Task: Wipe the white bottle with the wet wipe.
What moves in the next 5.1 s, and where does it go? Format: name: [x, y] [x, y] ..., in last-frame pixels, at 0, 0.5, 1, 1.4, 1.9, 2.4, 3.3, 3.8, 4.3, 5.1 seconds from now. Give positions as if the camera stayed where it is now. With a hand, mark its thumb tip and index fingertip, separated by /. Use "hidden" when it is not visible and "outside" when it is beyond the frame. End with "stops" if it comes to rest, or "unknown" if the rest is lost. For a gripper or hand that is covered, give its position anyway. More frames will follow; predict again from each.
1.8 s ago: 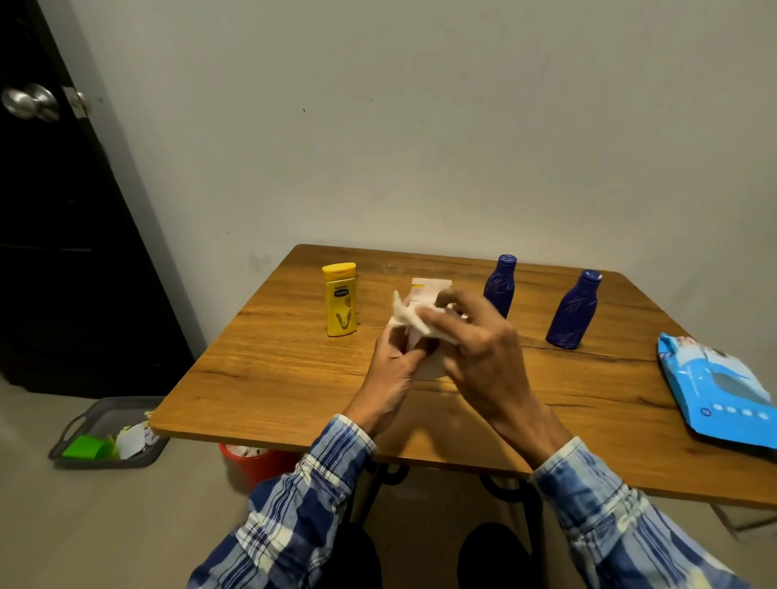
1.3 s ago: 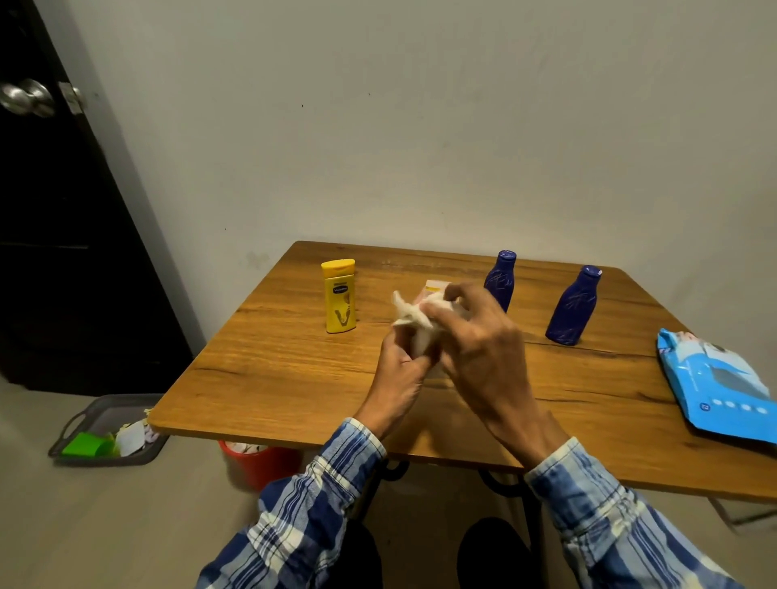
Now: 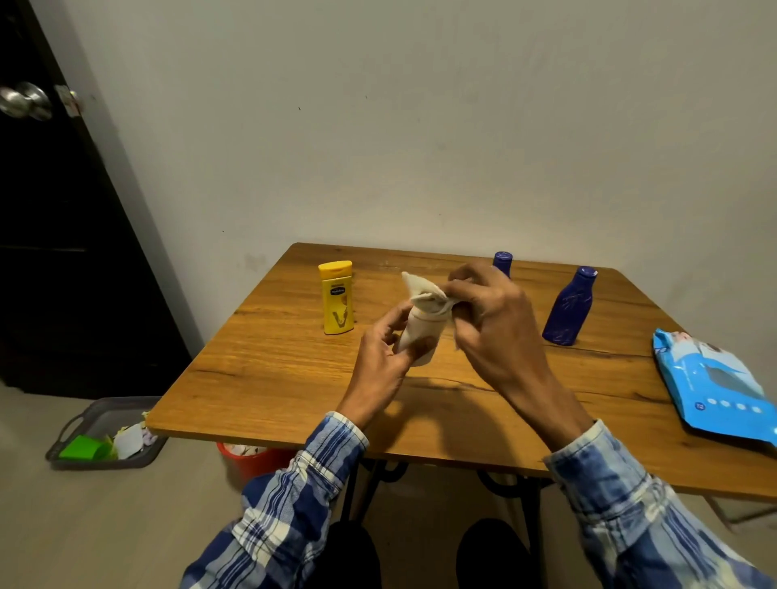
white plastic bottle: [422, 332] [411, 328] [419, 330] [421, 328] [416, 327] [414, 323] [392, 318] [397, 320] [398, 306] [420, 319]
white wet wipe: [431, 296] [460, 287] [408, 321] [422, 314] [405, 311] [416, 297] [405, 341] [434, 320] [415, 348] [476, 319]
left hand: [433, 341]/[423, 301] [422, 334]/[410, 301] [430, 342]/[413, 308] [426, 335]/[411, 308] [420, 332]/[422, 309] [423, 328]/[407, 304] [404, 314]/[397, 317] [406, 309]/[397, 309] [403, 298]/[403, 307] [420, 333]/[412, 299]
right hand: [452, 301]/[436, 288] [475, 283]/[463, 271] [431, 337]/[426, 313] [454, 318]/[448, 300] [425, 327]/[413, 305] [423, 316]/[416, 296] [412, 347]/[408, 331] [450, 339]/[444, 318] [437, 359]/[426, 335] [481, 311]/[474, 294]

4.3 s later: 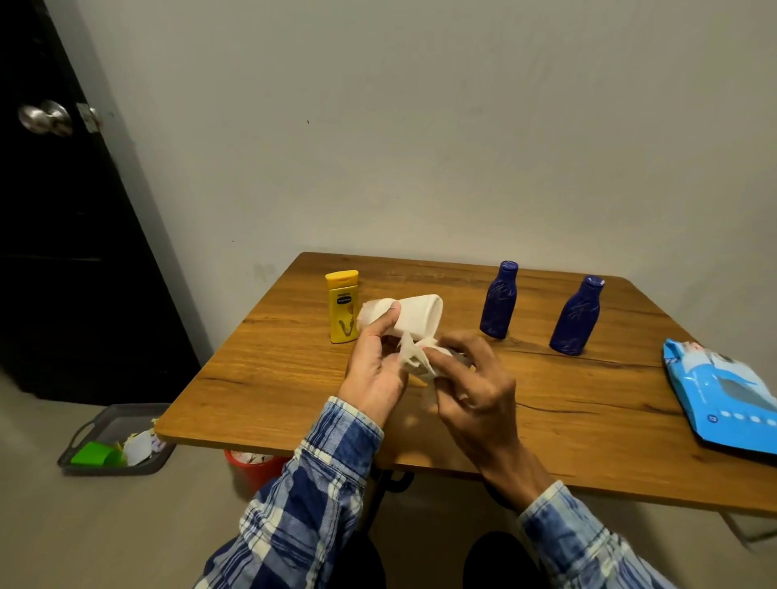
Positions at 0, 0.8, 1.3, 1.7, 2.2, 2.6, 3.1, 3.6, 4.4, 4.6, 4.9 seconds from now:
white plastic bottle: [403, 316] [425, 329] [417, 325] [421, 337] [433, 341] [429, 350] [423, 344] [432, 337] [423, 342] [423, 342] [434, 345]
white wet wipe: [420, 358] [481, 329] [424, 346] [458, 314] [478, 309] [435, 325] [463, 318] [460, 342] [428, 337] [422, 344] [461, 287]
left hand: [408, 308]/[409, 317] [425, 343]/[417, 309] [417, 339]/[417, 313] [415, 346]/[415, 312] [433, 351]/[422, 319] [440, 355]/[426, 326] [423, 346]/[415, 326] [420, 337]/[414, 322] [409, 338]/[429, 325] [410, 339]/[426, 324] [424, 346]/[442, 332]
right hand: [442, 368]/[431, 345] [485, 321]/[478, 304] [460, 333]/[444, 328] [479, 316]/[464, 301] [477, 309]/[476, 291] [456, 336]/[449, 312] [477, 323]/[474, 305] [452, 344]/[453, 324] [452, 344]/[439, 322] [445, 353]/[432, 331] [475, 292]/[457, 276]

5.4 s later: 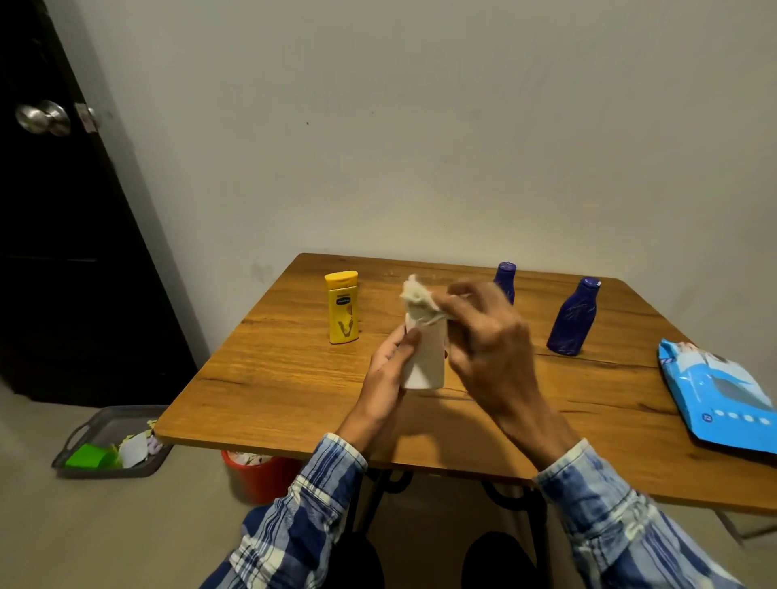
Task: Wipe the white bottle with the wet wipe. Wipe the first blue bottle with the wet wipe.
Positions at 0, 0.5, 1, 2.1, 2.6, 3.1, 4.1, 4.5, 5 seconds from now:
white plastic bottle: [425, 345] [421, 340] [413, 330] [405, 312] [408, 308] stops
white wet wipe: [421, 304] [444, 326] [399, 371] [480, 360] [498, 360] [494, 361] [556, 347] [575, 340] [557, 306]
dark blue bottle: [503, 288] [503, 288] [503, 288] [503, 288] [503, 288] [503, 288] [508, 296] [529, 303] [563, 305]
left hand: [414, 334]/[427, 322] [408, 335]/[422, 320] [400, 323]/[415, 320] [409, 316]/[407, 298] [408, 313]/[400, 293] [411, 326]/[391, 282] [505, 321]/[489, 283] [524, 323]/[513, 295] [553, 328]/[542, 287]
right hand: [453, 318]/[442, 296] [457, 335]/[450, 313] [418, 376]/[410, 362] [493, 366]/[485, 349] [507, 368]/[500, 349] [504, 369]/[497, 349] [566, 349]/[564, 331] [581, 340]/[581, 321] [577, 325]/[577, 291]

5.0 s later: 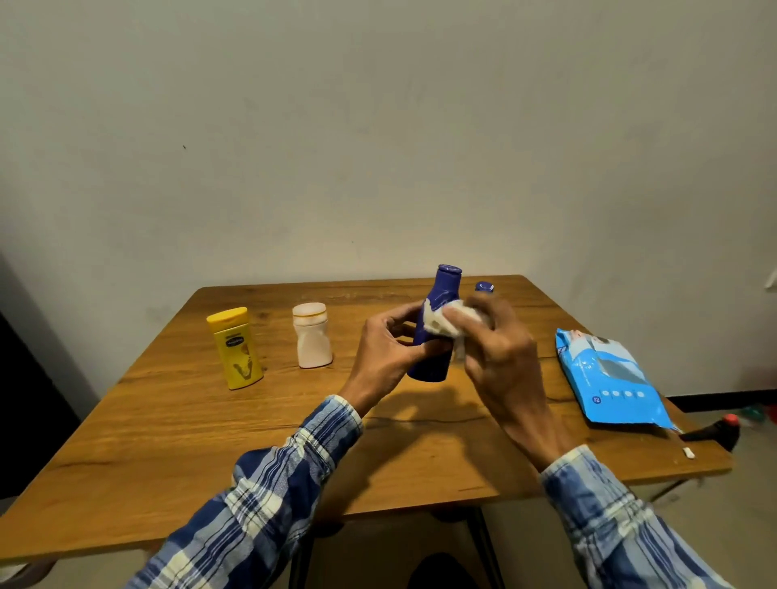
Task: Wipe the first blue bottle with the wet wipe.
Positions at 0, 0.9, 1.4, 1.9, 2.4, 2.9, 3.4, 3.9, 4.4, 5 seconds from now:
white wet wipe: [444, 321] [419, 335] [411, 311] [412, 359] [387, 345] [393, 315] [372, 353] [357, 406] [376, 395] [356, 408]
dark blue bottle: [437, 324] [403, 327] [406, 336] [392, 338] [398, 349] [396, 352] [394, 356] [381, 351] [366, 346] [372, 346]
left hand: [444, 343]/[430, 302] [415, 340]/[407, 302] [418, 353]/[418, 312] [398, 346]/[398, 321] [421, 373]/[395, 320] [411, 375]/[395, 324] [407, 385]/[389, 326] [344, 336]/[384, 329] [348, 337]/[383, 337] [354, 337]/[383, 333]
right hand: [465, 336]/[459, 303] [436, 353]/[424, 321] [433, 335]/[423, 299] [436, 354]/[419, 338] [415, 360]/[399, 328] [405, 346]/[393, 316] [394, 370]/[380, 339] [382, 423]/[362, 396] [396, 404]/[377, 375] [371, 419]/[360, 390]

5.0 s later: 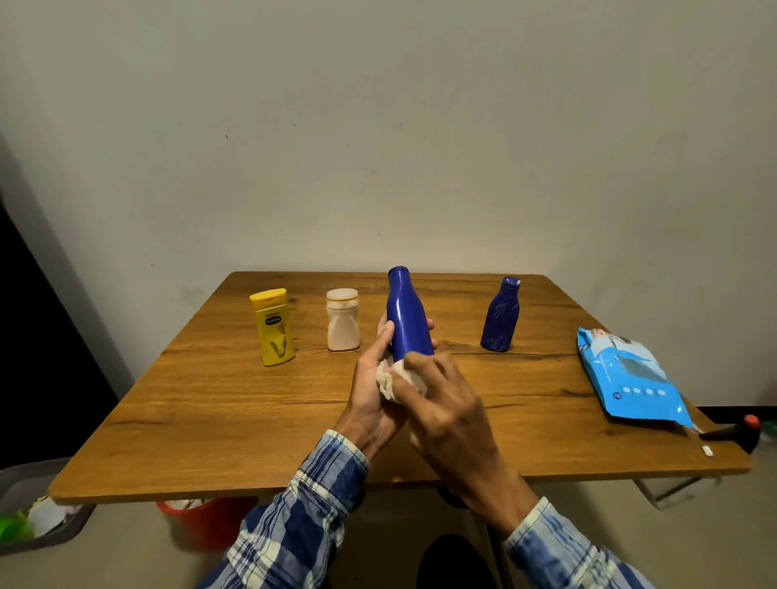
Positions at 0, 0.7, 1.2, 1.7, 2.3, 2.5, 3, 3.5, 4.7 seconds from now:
white wet wipe: [395, 381] [427, 379] [409, 388] [448, 322] [424, 326] [456, 316] [462, 303] [445, 329] [403, 334]
dark blue bottle: [409, 327] [408, 332] [411, 331] [430, 353] [416, 354] [408, 351] [411, 347] [416, 355] [419, 357]
left hand: [393, 317]/[417, 318] [394, 321]/[416, 318] [399, 324]/[415, 319] [437, 360]/[421, 317] [420, 373]/[420, 327] [407, 376]/[415, 330] [419, 368]/[410, 320] [436, 377]/[416, 326] [373, 342]/[417, 341]
right hand: [408, 392]/[398, 365] [437, 382]/[433, 357] [430, 393]/[421, 367] [462, 327]/[451, 302] [454, 328]/[430, 315] [478, 306]/[458, 305] [475, 300]/[464, 289] [466, 337]/[456, 308] [415, 355]/[405, 334]

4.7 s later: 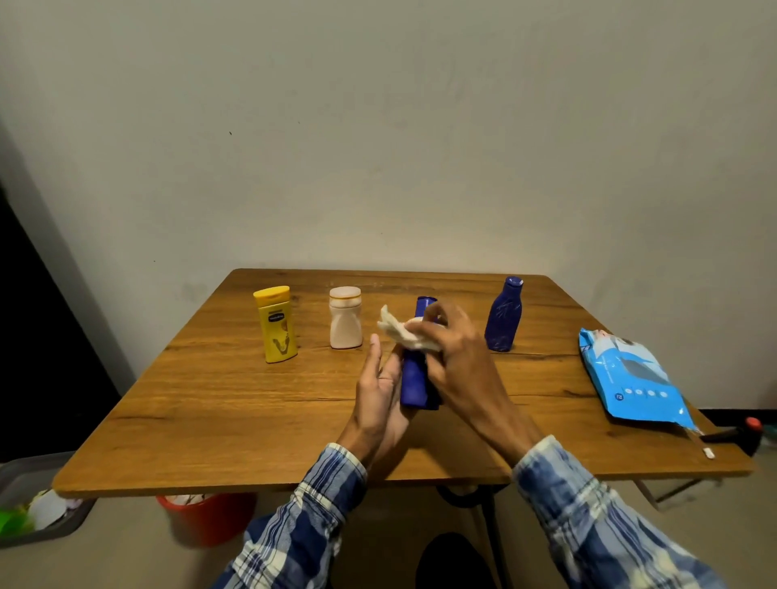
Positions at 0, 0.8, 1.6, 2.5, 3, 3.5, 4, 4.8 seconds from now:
white wet wipe: [406, 333] [388, 396] [420, 368] [417, 373] [410, 359] [455, 393] [489, 370] [487, 362]
dark blue bottle: [421, 356] [396, 343] [401, 337] [403, 337] [426, 360] [429, 344] [439, 312] [446, 310]
left hand: [376, 340]/[419, 340] [386, 335]/[424, 348] [391, 331]/[405, 325] [410, 341]/[408, 325] [430, 374]/[431, 345] [427, 366]/[416, 324] [436, 332]/[434, 300] [442, 327]/[441, 296]
right hand: [417, 353]/[407, 333] [398, 425]/[388, 398] [429, 386]/[420, 365] [440, 375]/[425, 360] [435, 358]/[418, 349] [459, 382]/[448, 373] [498, 366]/[488, 353] [495, 360]/[485, 345]

